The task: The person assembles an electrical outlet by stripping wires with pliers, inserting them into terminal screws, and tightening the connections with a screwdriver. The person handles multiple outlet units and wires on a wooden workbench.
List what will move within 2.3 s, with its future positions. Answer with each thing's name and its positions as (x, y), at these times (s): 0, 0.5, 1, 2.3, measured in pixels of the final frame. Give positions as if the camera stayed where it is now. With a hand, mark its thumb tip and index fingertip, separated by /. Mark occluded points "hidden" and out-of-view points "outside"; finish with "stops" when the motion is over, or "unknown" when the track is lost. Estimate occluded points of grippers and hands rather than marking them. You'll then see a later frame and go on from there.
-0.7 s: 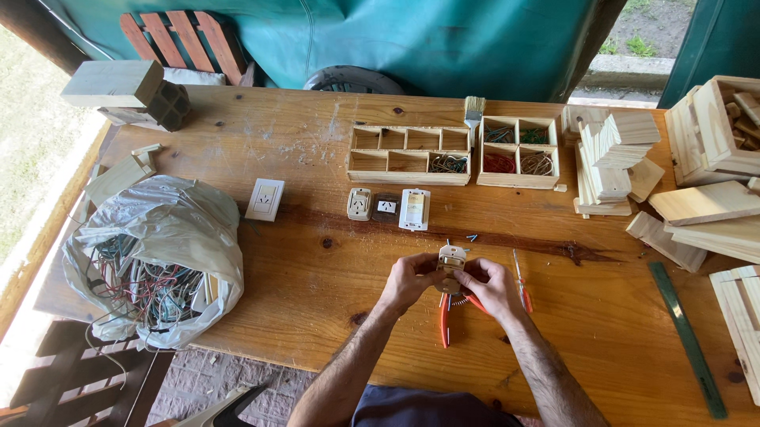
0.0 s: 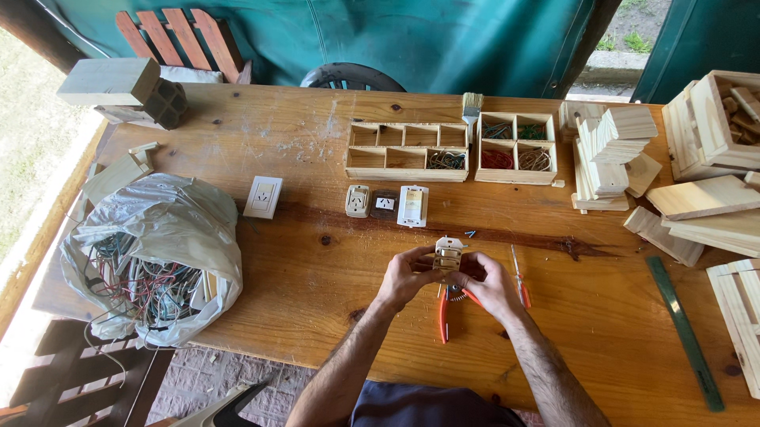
beige electrical outlet with mounting frame: (448, 259) (449, 256) (447, 260) (449, 212)
left hand: (448, 276)/(440, 246) (450, 272)/(443, 245) (440, 262)/(439, 245) (428, 209)/(434, 207)
right hand: (447, 274)/(454, 259) (448, 271)/(455, 259) (460, 265)/(457, 259) (460, 216)/(461, 213)

